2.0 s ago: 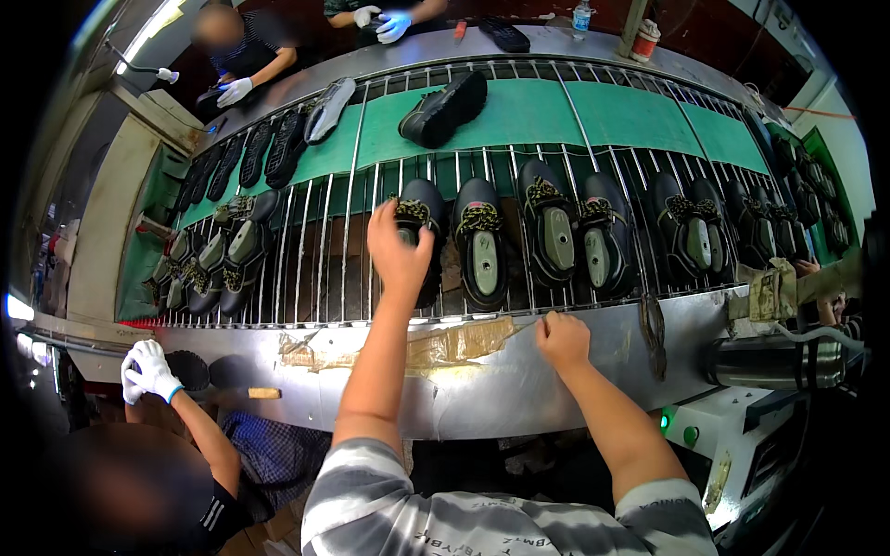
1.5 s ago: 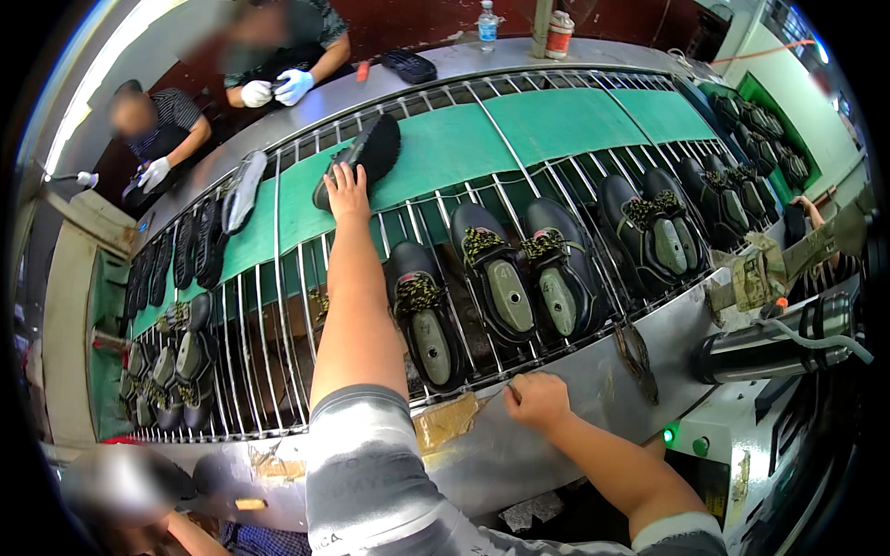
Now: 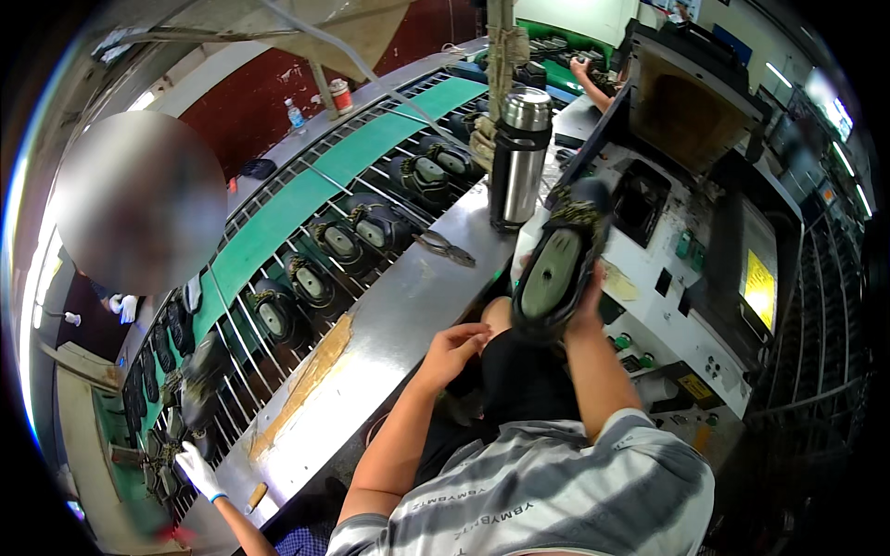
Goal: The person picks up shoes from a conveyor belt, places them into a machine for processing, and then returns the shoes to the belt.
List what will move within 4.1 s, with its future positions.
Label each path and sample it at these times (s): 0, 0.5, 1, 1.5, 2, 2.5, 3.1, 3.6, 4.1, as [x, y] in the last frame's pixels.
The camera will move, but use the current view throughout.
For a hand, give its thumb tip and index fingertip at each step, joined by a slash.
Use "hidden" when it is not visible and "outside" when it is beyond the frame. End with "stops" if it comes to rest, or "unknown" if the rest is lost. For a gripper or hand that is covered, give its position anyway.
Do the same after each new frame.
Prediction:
black safety shoe with yellow laces: [559, 260] [660, 183] [635, 201] [636, 216] [636, 216] hidden hidden hidden hidden
black safety shoe with yellow laces: hidden hidden hidden [254, 381] [254, 381] [254, 381] [257, 372] [257, 362] [302, 415]
left hand: [475, 334]/[485, 328] [366, 371]/[369, 370] [367, 374]/[370, 376] [485, 520]/[592, 470] outside outside [266, 397]/[235, 385] [251, 393]/[230, 366] [307, 410]/[282, 385]
right hand: [602, 258]/[563, 244] [665, 164]/[696, 164] [646, 181]/[670, 187] [527, 264]/[513, 239] [535, 288]/[527, 271] [463, 345]/[451, 331] [387, 349]/[381, 330] [382, 352]/[379, 332] [412, 362]/[407, 350]

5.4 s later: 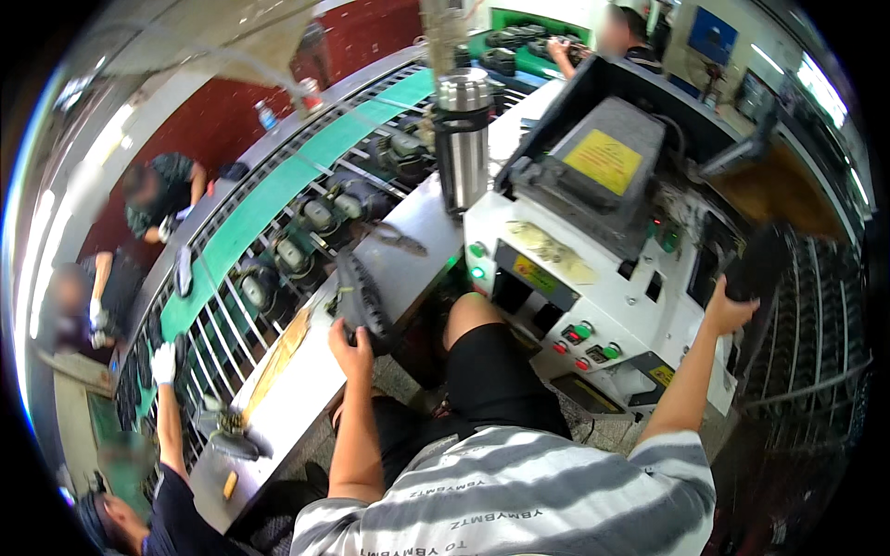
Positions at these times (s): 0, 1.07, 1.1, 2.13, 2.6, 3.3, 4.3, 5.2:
black safety shoe with yellow laces: [600, 177] [600, 177] [600, 177] [600, 177] [600, 177] [600, 177] [600, 177] [642, 163]
black safety shoe with yellow laces: [362, 300] [348, 311] [355, 306] [387, 333] [719, 280] [732, 250] [714, 278] hidden
black safety shoe with yellow laces: [756, 267] [216, 343] [224, 332] [178, 419] stops
left hand: [360, 331]/[341, 323] [219, 358]/[215, 354] [223, 348]/[216, 346] [323, 376]/[324, 374] [315, 376]/[315, 375] [346, 353]/[347, 351] [365, 320]/[367, 325] [338, 340]/[340, 344]
right hand: [722, 274]/[753, 295] [384, 317]/[392, 281] [383, 317]/[394, 281] [424, 341]/[410, 339] [723, 323]/[735, 293] [712, 259]/[734, 252] [584, 286]/[598, 268] [601, 182]/[641, 188]

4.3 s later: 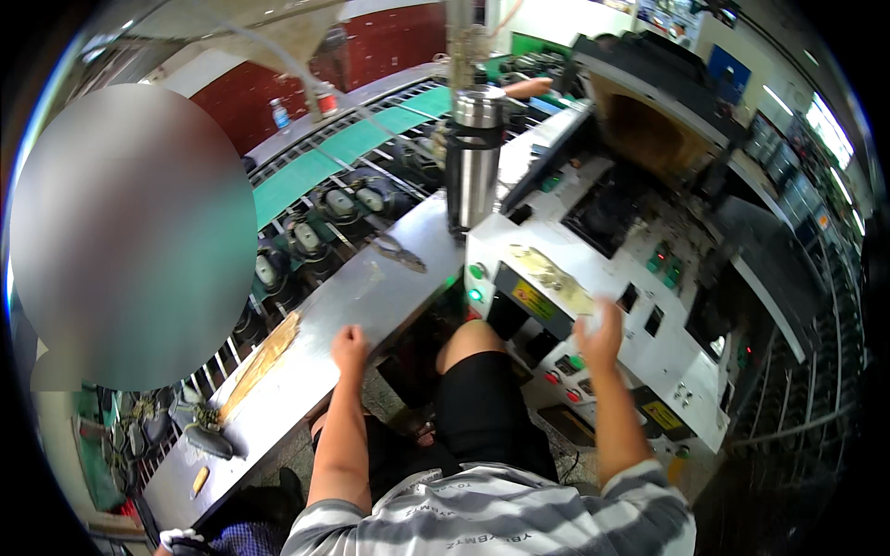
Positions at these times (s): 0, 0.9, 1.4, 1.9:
black safety shoe with yellow laces: [609, 206] [651, 196] [431, 272] [221, 347]
left hand: [357, 329]/[358, 335] [326, 347]/[328, 351] [334, 370]/[350, 323] [209, 375]/[206, 366]
right hand: [584, 315]/[600, 298] [609, 211]/[649, 221] [458, 322]/[455, 292] [481, 250]/[470, 231]

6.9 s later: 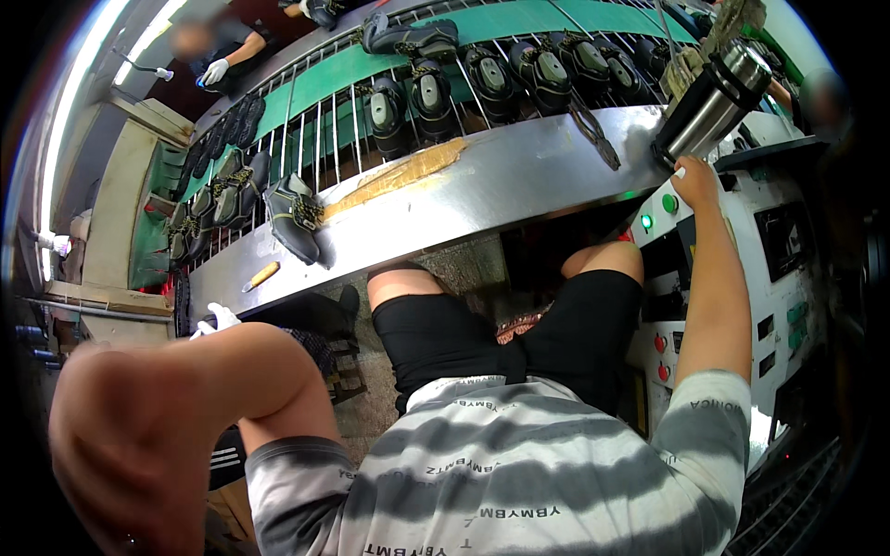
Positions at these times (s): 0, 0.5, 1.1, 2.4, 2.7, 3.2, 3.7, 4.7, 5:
black safety shoe with yellow laces: [413, 38] [413, 38] [428, 36] [473, 24] [526, 76] [755, 251] [803, 246] [790, 233] [790, 233]
left hand: [158, 534]/[145, 520] [485, 113]/[486, 137] [456, 50]/[459, 57] [448, 25]/[455, 29] [479, 97]/[498, 98] [652, 221]/[652, 229] [504, 190]/[503, 195] [602, 211]/[609, 219] [503, 216]/[511, 217]
right hand: [677, 176]/[680, 168] [678, 175]/[681, 168] [695, 197]/[693, 188] [687, 188]/[687, 180] [638, 167]/[626, 152] [764, 300]/[760, 264] [806, 230]/[825, 256] [803, 380]/[819, 401] [810, 385]/[822, 410]

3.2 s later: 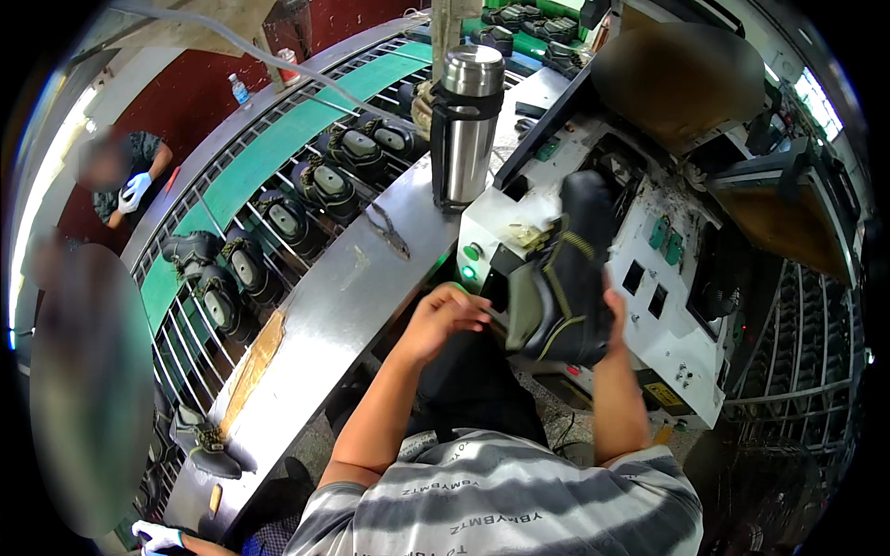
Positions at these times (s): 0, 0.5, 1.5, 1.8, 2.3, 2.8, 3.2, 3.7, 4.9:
black safety shoe with yellow laces: [719, 289] [721, 277] [723, 263] [732, 253] [692, 323] [223, 372] [188, 347] [202, 334] [219, 315]
black safety shoe with yellow laces: [563, 271] [623, 171] [612, 179] stops
black safety shoe with yellow laces: [191, 252] [191, 252] [191, 252] [191, 252] [191, 252] [191, 252] [191, 252] [201, 239] [555, 331]
left hand: [457, 303]/[463, 308] [338, 337]/[339, 342] [423, 300]/[435, 299] [350, 361]/[357, 356] [404, 367]/[413, 350] [237, 424]/[242, 379] [207, 367]/[190, 361] [232, 358]/[200, 352] [261, 353]/[249, 355]
right hand: [607, 287]/[587, 251] [625, 157]/[659, 158] [709, 270]/[740, 266] [718, 268]/[747, 271] [664, 336]/[671, 331] [262, 379]/[269, 364] [210, 325]/[202, 312] [200, 226]/[209, 231] [580, 396]/[615, 314]

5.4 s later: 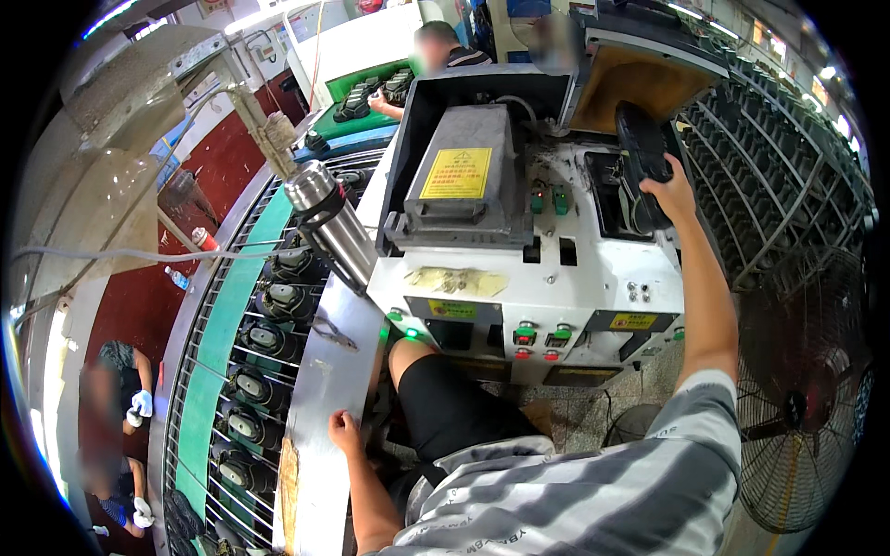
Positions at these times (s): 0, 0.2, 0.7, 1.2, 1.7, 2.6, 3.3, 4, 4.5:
black safety shoe with yellow laces: [437, 192] [437, 192] [437, 192] [437, 192] [437, 192] [437, 192] [437, 192] [469, 173] [463, 169]
black safety shoe with yellow laces: [642, 167] [626, 168] [614, 189] [617, 189] [617, 189] hidden hidden hidden hidden
left hand: [342, 414]/[344, 414] [342, 417]/[344, 417] [379, 393]/[381, 392] [527, 374]/[526, 373] [473, 360]/[478, 360] [305, 417]/[308, 425] stops
right hand: [644, 184]/[663, 155] [619, 174]/[638, 151] [605, 188]/[625, 172] [664, 303]/[673, 302] [592, 371]/[594, 373] [517, 407]/[520, 406] [427, 224]/[429, 202] [460, 171]/[484, 147] [454, 170]/[480, 144]

